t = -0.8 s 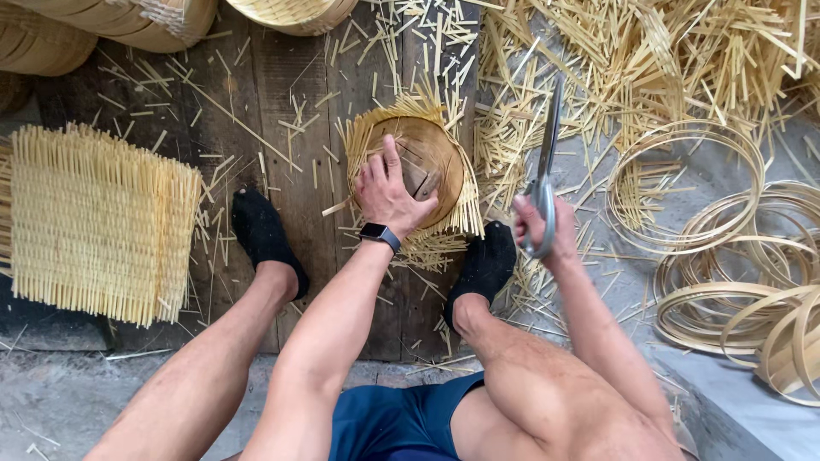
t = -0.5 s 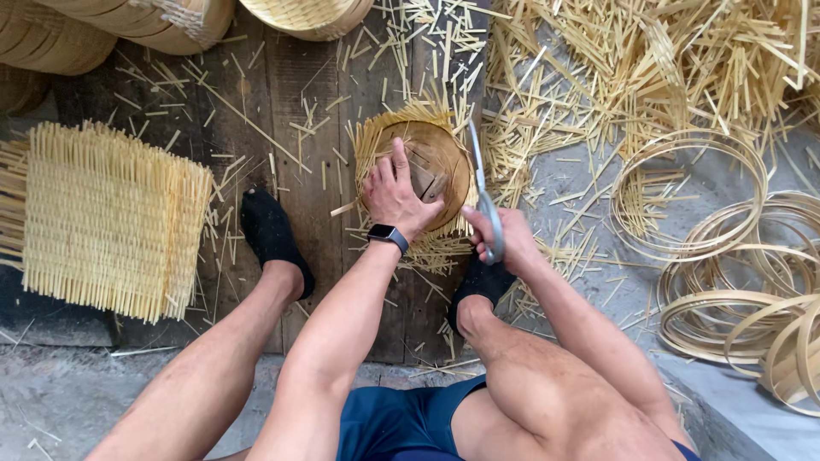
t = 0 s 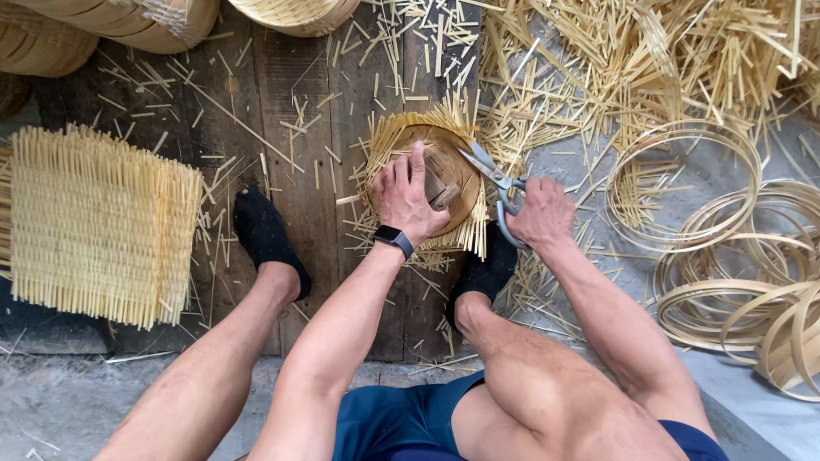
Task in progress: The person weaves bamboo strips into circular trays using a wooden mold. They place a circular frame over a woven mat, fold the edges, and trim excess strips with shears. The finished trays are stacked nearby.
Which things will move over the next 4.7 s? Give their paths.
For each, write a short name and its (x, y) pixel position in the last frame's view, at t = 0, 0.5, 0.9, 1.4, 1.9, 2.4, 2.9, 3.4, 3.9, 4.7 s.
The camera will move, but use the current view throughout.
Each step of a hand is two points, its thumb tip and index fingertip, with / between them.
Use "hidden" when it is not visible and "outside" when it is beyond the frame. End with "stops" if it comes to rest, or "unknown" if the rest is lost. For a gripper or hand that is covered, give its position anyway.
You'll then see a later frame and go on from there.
large metal shears: (500, 183) (506, 172) (495, 160) (497, 162) (497, 163) (493, 157) (495, 161) (497, 165) (499, 162) (492, 164)
round wooden mold: (428, 178) (436, 191) (438, 196) (434, 191) (429, 193) (421, 190) stops
woven bamboo tray under the mold: (424, 177) (432, 189) (433, 193) (429, 190) (426, 192) (419, 189) (418, 188) (418, 186) (422, 187) (419, 194)
left hand: (444, 210)/(416, 140) (440, 223)/(441, 152) (429, 234)/(455, 161) (433, 216)/(420, 153) (419, 221)/(436, 158) (448, 209)/(407, 151) (435, 225)/(425, 154) (444, 218)/(401, 148) (436, 226)/(427, 151) (448, 229)/(434, 158)
right hand: (500, 206)/(533, 196) (527, 178)/(540, 181) (530, 164)/(536, 166) (523, 174)/(535, 169) (523, 168)/(531, 169) (518, 155)/(527, 163) (521, 167)/(531, 165) (526, 174)/(538, 170) (530, 171)/(538, 169) (520, 172)/(533, 171)

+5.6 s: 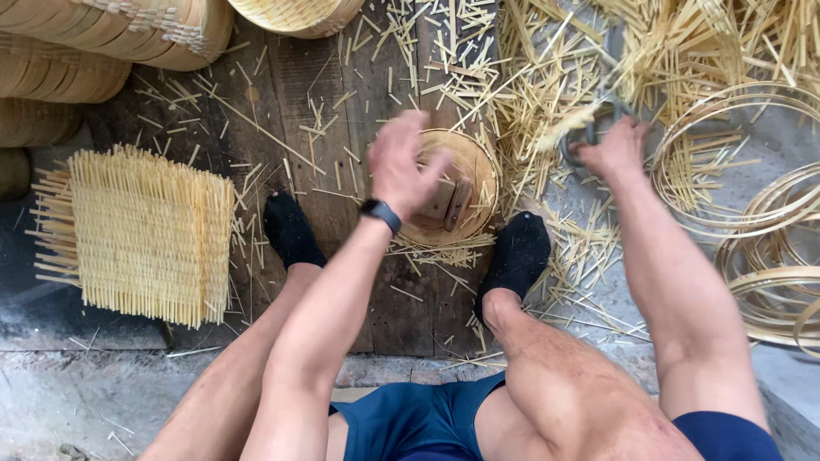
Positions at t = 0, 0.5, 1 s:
left hand: (440, 154)/(420, 115) (446, 138)/(434, 126) (401, 158)/(393, 142)
right hand: (566, 145)/(626, 116) (493, 167)/(499, 168) (624, 68)/(654, 39)

